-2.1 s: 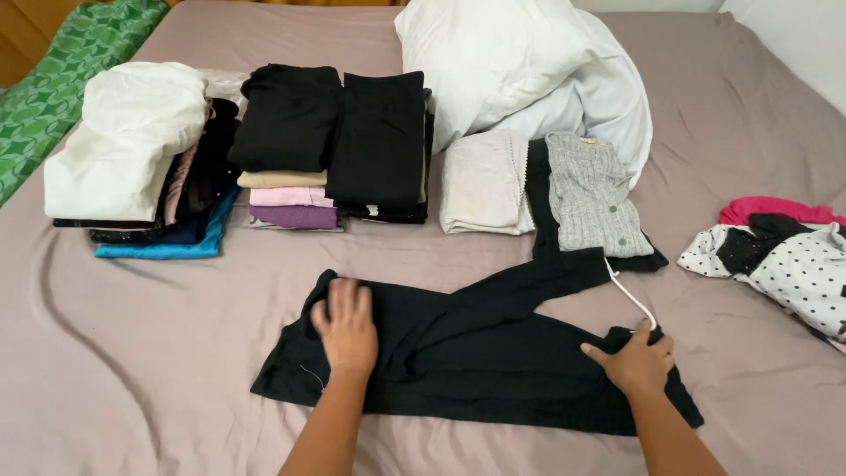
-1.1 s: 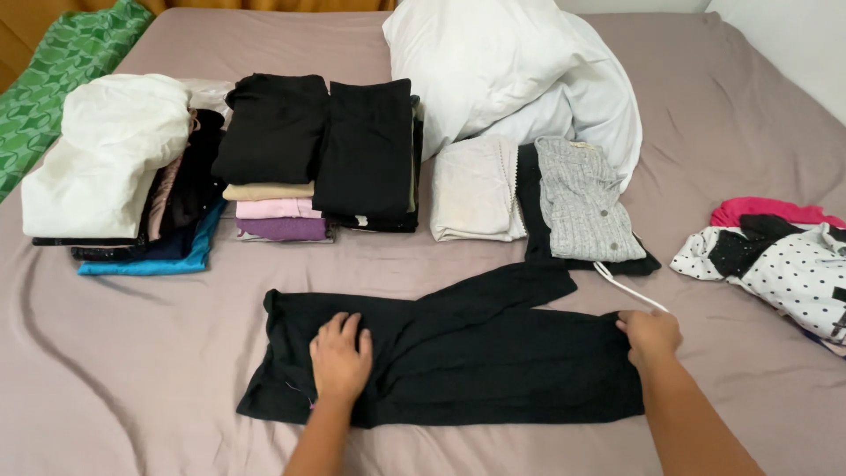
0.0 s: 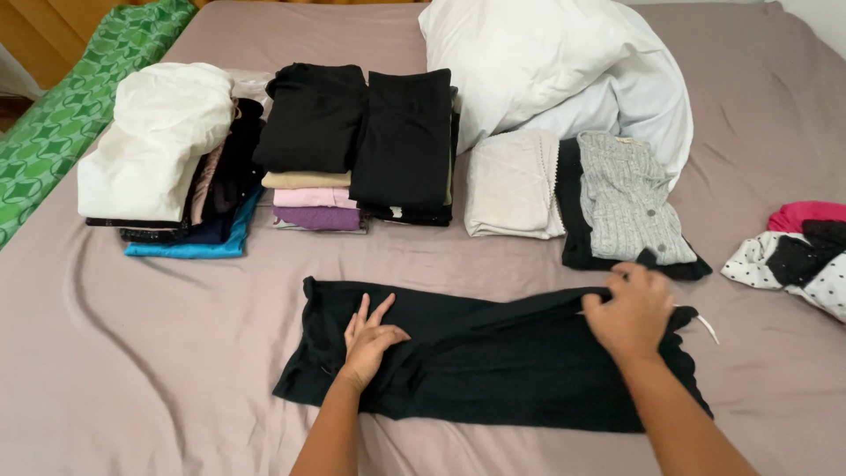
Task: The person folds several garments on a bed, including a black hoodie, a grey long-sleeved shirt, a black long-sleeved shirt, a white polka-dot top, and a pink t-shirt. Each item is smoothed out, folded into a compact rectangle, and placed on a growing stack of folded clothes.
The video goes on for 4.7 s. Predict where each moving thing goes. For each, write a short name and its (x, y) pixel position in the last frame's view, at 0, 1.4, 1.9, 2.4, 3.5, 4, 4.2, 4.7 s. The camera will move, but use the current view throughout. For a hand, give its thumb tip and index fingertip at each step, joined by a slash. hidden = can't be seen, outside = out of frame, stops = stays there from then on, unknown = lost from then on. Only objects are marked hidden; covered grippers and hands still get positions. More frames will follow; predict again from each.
black long-sleeved shirt: (486, 357) (471, 352) (401, 362) (378, 354) (522, 384) (745, 413) (813, 403) (707, 311)
left hand: (397, 334)/(405, 341) (454, 375)/(427, 329) (388, 326)/(394, 302) (321, 332)/(291, 300) (499, 354)/(517, 350) (736, 427)/(731, 350) (823, 458)/(816, 357) (691, 279)/(697, 264)
right hand: (595, 298)/(608, 289) (616, 349)/(619, 347) (449, 348)/(467, 320) (424, 358)/(450, 324) outside outside outside (801, 265)/(749, 236)

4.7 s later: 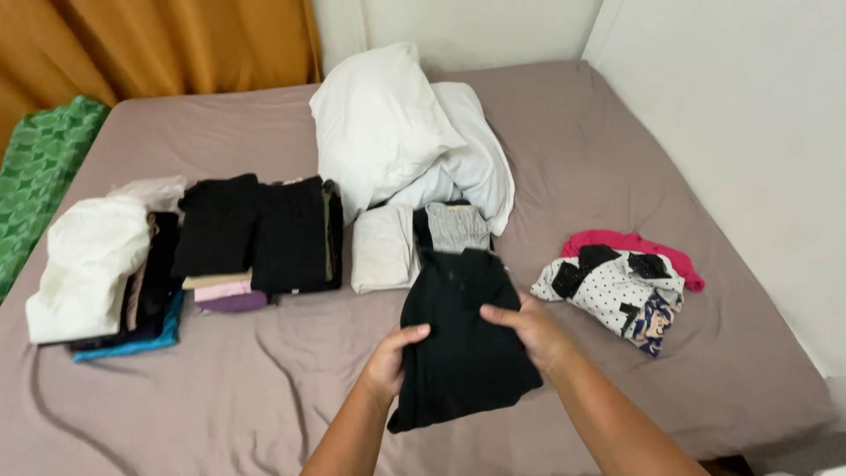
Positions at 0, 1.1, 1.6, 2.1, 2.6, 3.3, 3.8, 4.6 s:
black long-sleeved shirt: (463, 338) (461, 238) (457, 247) (452, 261) (456, 253) stops
left hand: (426, 328)/(446, 311) (443, 218)/(443, 210) (448, 226)/(437, 203) (450, 229)/(446, 216) (452, 231)/(446, 217) (454, 234)/(447, 220) (451, 239)/(448, 220) (469, 246)/(466, 215)
right hand: (487, 308)/(480, 286) (476, 205)/(473, 195) (449, 219)/(456, 186) (447, 227)/(442, 209) (449, 227)/(444, 211) (450, 231)/(446, 215) (481, 245)/(480, 223) (510, 256)/(517, 221)

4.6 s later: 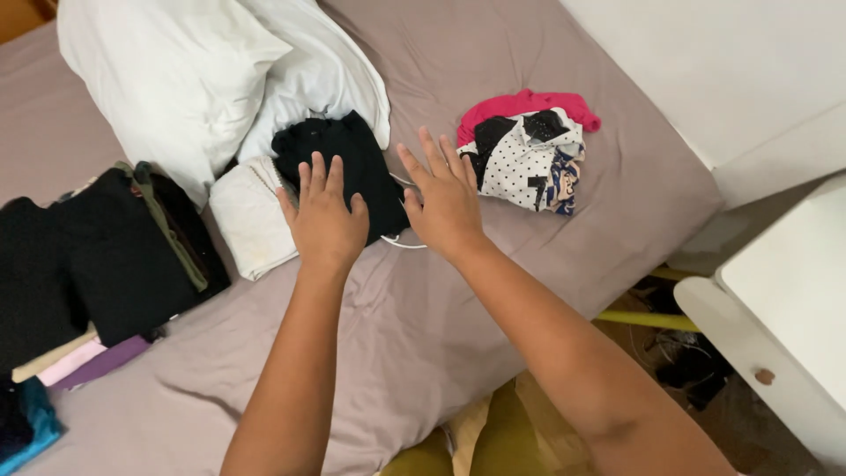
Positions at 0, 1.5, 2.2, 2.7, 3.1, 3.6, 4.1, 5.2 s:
white polka-dot top with black lace: (521, 159) (521, 159) (521, 159) (521, 159) (520, 152) (587, 120) (644, 152) (591, 200)
left hand: (355, 199)/(333, 157) (579, 145)/(568, 77) (569, 144)/(541, 74) (575, 180)/(532, 125) (520, 184)/(518, 165) (558, 105)/(558, 100) (639, 94)/(641, 88) (544, 177)/(543, 160)
right hand: (409, 194)/(400, 146) (624, 135)/(619, 75) (609, 126)/(613, 63) (578, 151)/(571, 102) (587, 156)/(580, 105) (605, 143)/(607, 81) (654, 126)/(637, 106) (632, 165)/(614, 146)

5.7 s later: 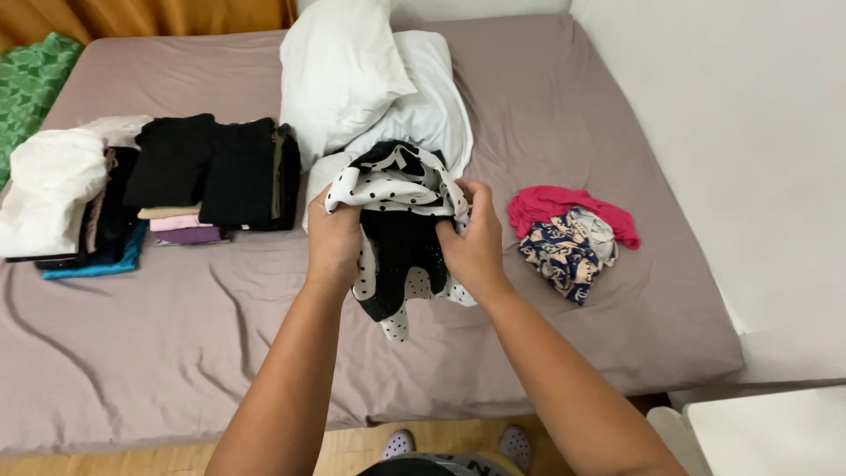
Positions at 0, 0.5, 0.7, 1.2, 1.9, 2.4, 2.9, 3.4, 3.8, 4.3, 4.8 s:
white polka-dot top with black lace: (402, 233) (374, 237) (400, 232) (448, 230) (455, 250) (442, 258) (458, 281) (434, 272) (394, 237) (395, 230) (402, 243)
left hand: (362, 188)/(373, 177) (343, 191)/(351, 178) (365, 192)/(376, 173) (426, 188)/(434, 182) (417, 184)/(440, 192) (393, 198)/(410, 223) (432, 247)/(423, 219) (363, 181)/(375, 172) (291, 159)/(302, 148) (246, 171)/(252, 162) (266, 169)/(270, 166)
right hand: (444, 215)/(456, 186) (424, 213)/(426, 197) (442, 207)/(449, 181) (474, 189)/(485, 198) (463, 208)/(468, 184) (478, 199)/(475, 209) (449, 201)/(442, 208) (442, 236)/(437, 231) (465, 250)/(466, 229) (501, 166)/(504, 161) (483, 147)/(467, 165)

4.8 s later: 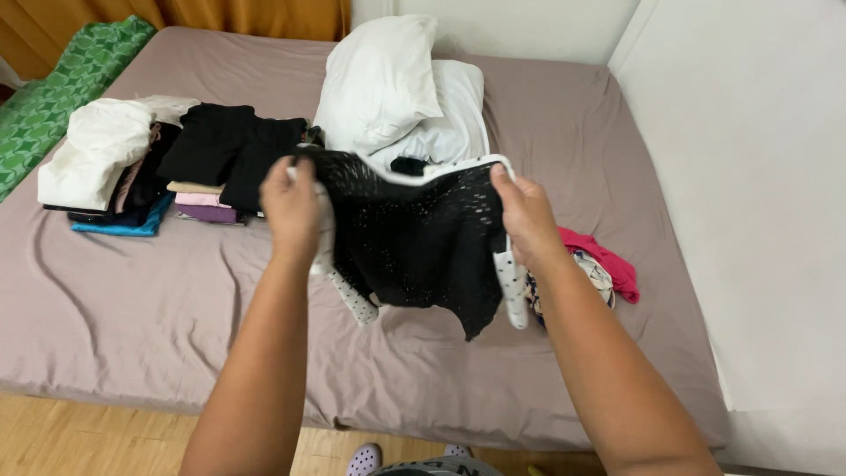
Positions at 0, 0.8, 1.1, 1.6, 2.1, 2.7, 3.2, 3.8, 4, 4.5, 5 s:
white polka-dot top with black lace: (412, 238) (445, 235) (411, 285) (395, 301) (395, 246) (329, 219) (300, 229) (285, 213) (263, 212) (198, 207) (170, 182)
left hand: (306, 157)/(310, 155) (404, 209)/(402, 216) (424, 211)/(421, 217) (423, 286)/(409, 218) (343, 231)/(341, 215) (227, 196)/(230, 183) (198, 191)/(219, 185) (150, 171)/(166, 150) (135, 166)/(148, 143) (84, 150)/(109, 140) (92, 169)/(98, 158)
right hand: (499, 167)/(482, 182) (497, 163)/(477, 160) (399, 286)/(414, 178) (436, 259)/(420, 206) (446, 196)/(443, 182) (414, 163)/(411, 153) (356, 205)/(372, 177) (340, 207)/(345, 175) (316, 205)/(327, 173) (254, 174)/(258, 163) (249, 186)/(243, 168)

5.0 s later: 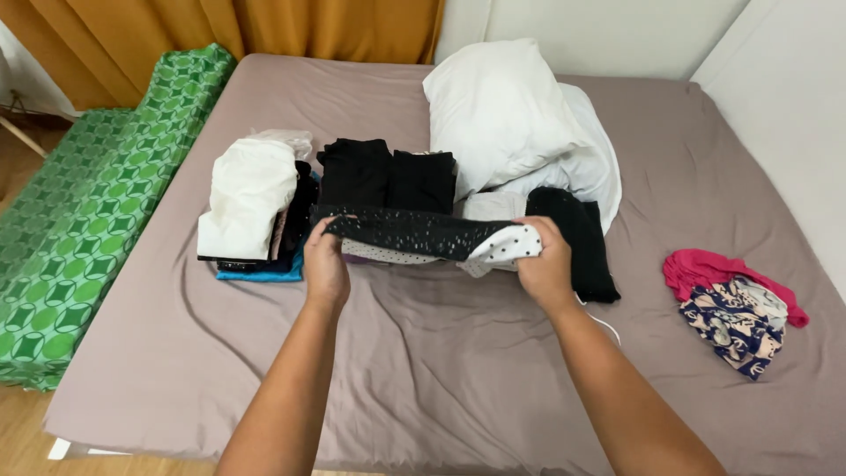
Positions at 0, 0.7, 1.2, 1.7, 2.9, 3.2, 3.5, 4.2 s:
white polka-dot top with black lace: (430, 241) (430, 305) (432, 323) (435, 314) (438, 344) (447, 347) (446, 360) (442, 355)
left hand: (338, 228)/(347, 217) (362, 293)/(372, 283) (361, 325)/(369, 296) (344, 327)/(355, 310) (348, 366)/(339, 357) (349, 355)/(345, 341) (352, 374)/(341, 352) (389, 361)/(391, 342)
right hand: (520, 244)/(516, 224) (507, 315)/(502, 298) (505, 336)/(502, 316) (502, 339)/(502, 320) (523, 389)/(524, 388) (570, 374)/(570, 372) (556, 420)/(576, 403) (506, 365)/(522, 339)

